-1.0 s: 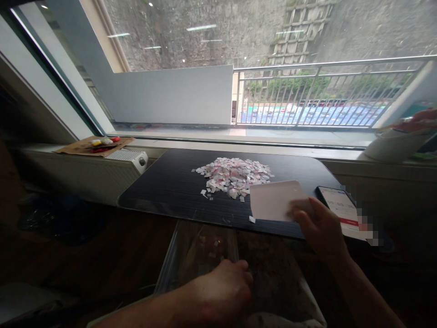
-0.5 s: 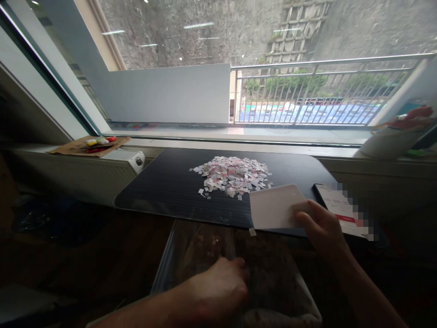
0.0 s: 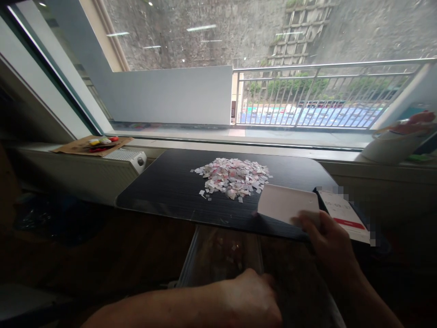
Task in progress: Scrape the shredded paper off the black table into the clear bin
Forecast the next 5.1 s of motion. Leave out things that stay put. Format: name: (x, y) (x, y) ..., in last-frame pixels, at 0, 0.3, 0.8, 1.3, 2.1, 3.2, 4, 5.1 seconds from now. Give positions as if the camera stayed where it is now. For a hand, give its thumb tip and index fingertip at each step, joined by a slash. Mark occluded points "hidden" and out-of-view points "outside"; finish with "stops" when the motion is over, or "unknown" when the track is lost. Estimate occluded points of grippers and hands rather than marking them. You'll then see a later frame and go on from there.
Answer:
white plastic scraper: (287, 205) (277, 206) (279, 213) (278, 210) (270, 210) (278, 210) (277, 214) (266, 204)
clear plastic bin: (253, 273) (254, 274) (255, 274) (255, 273) (256, 273) (242, 265) (240, 263) (243, 266)
left hand: (261, 325)/(256, 327) (263, 322)/(257, 325) (265, 324)/(258, 326) (264, 323)/(260, 325) (265, 326)/(258, 326) (254, 315)/(243, 306) (252, 312)/(243, 310) (251, 317)/(243, 317)
right hand: (301, 215)/(302, 220) (291, 216)/(292, 220) (293, 222)/(292, 223) (292, 216)/(290, 218) (284, 211)/(281, 211) (352, 221)/(342, 213) (279, 219)/(282, 198) (270, 197)/(264, 192)

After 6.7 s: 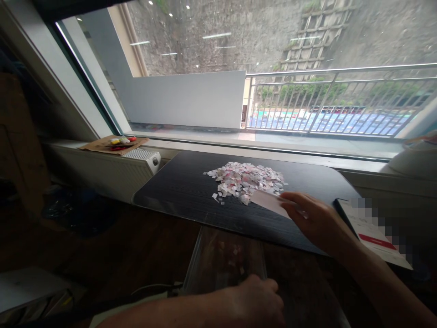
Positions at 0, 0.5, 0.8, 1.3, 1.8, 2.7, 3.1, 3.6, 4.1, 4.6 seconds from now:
white plastic scraper: (273, 203) (275, 221) (287, 197) (284, 201) (292, 207) (290, 208) (284, 212) (292, 215) (293, 228) (290, 234)
clear plastic bin: (258, 273) (248, 266) (245, 262) (239, 263) (240, 266) (259, 274) (259, 276) (256, 275) (258, 275) (260, 269)
left hand: outside (260, 304)/(259, 303) (257, 298)/(258, 299) (248, 312)/(241, 304) (253, 320)/(242, 312) outside outside outside outside outside/(274, 325)
right hand: (282, 207)/(274, 205) (280, 219)/(277, 220) (288, 208)/(283, 204) (289, 211)/(282, 207) (295, 216)/(289, 212) (294, 217)/(291, 215) (289, 219)/(285, 216) (295, 225)/(291, 223) (298, 237)/(292, 234) (299, 243)/(291, 238)

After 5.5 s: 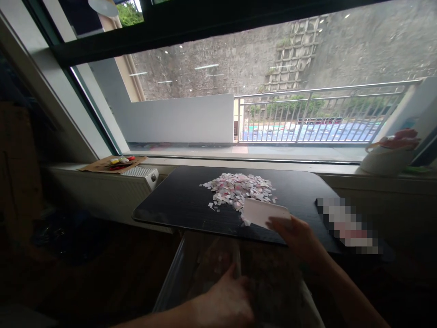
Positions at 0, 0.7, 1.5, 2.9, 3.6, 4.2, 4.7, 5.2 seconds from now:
white plastic scraper: (266, 215) (284, 218) (283, 220) (291, 223) (289, 231) (269, 220) (277, 227) (267, 217)
clear plastic bin: (234, 275) (234, 282) (236, 284) (236, 282) (236, 282) (255, 284) hidden hidden
left hand: (247, 320)/(241, 319) (245, 324)/(238, 324) outside (247, 325)/outside (246, 327)/outside outside unknown
right hand: (271, 223)/(268, 219) (286, 226)/(282, 224) (289, 228)/(286, 226) (298, 230)/(292, 229) (297, 234)/(292, 235) (273, 224)/(269, 222) (281, 236)/(277, 235) (271, 220)/(268, 219)

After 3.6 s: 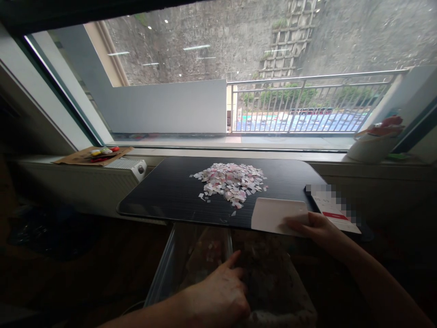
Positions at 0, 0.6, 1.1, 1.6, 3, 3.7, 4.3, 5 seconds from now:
white plastic scraper: (279, 217) (260, 207) (267, 214) (258, 205) (270, 207) (259, 206) (270, 201) (267, 207)
clear plastic bin: (228, 268) (246, 268) hidden hidden (244, 267) stops
left hand: (237, 307)/(230, 314) (269, 319)/(261, 322) unknown
right hand: (286, 220)/(282, 221) (264, 211)/(259, 210) (271, 222)/(267, 221) (262, 208)/(259, 207) (271, 217)/(269, 215) (264, 212)/(262, 211) (272, 210)/(269, 207) (269, 214)/(266, 215)

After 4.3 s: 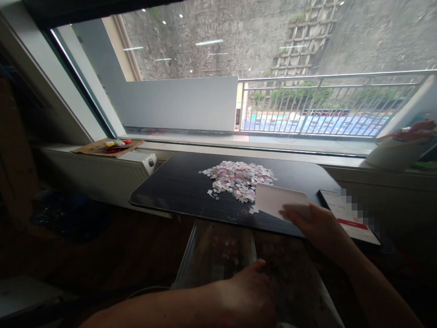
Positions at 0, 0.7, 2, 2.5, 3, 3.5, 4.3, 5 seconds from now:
white plastic scraper: (281, 203) (278, 208) (298, 214) (301, 222) (293, 208) (297, 216) (272, 211) (276, 211)
clear plastic bin: (250, 266) (250, 267) (242, 269) (239, 268) (239, 268) (238, 268) (249, 266) (250, 266)
left hand: (263, 325)/(254, 321) (263, 326)/(254, 321) (249, 313)/(243, 316) (242, 307)/(235, 314) (244, 310)/(239, 314) (244, 310)/(238, 317) (274, 317)/(267, 319) (270, 315)/(268, 317)
right hand: (283, 212)/(279, 209) (279, 216)/(276, 216) (300, 221)/(300, 223) (306, 227)/(305, 231) (294, 214)/(293, 214) (303, 222)/(297, 224) (275, 214)/(273, 211) (276, 218)/(274, 215)

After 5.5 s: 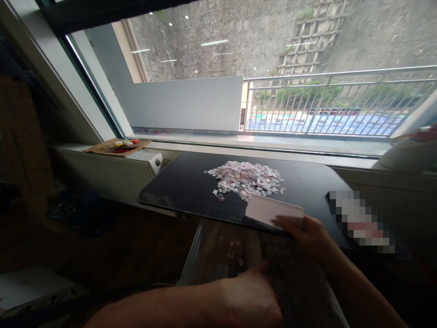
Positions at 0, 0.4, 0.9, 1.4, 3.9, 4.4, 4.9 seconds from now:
white plastic scraper: (274, 212) (276, 221) (279, 216) (278, 215) (254, 216) (276, 213) (279, 210)
right hand: (275, 219)/(274, 216) (279, 227)/(276, 225) (284, 222)/(281, 221) (281, 219)/(278, 220) (256, 223)/(253, 221) (274, 222)/(273, 218) (283, 216)/(282, 214)

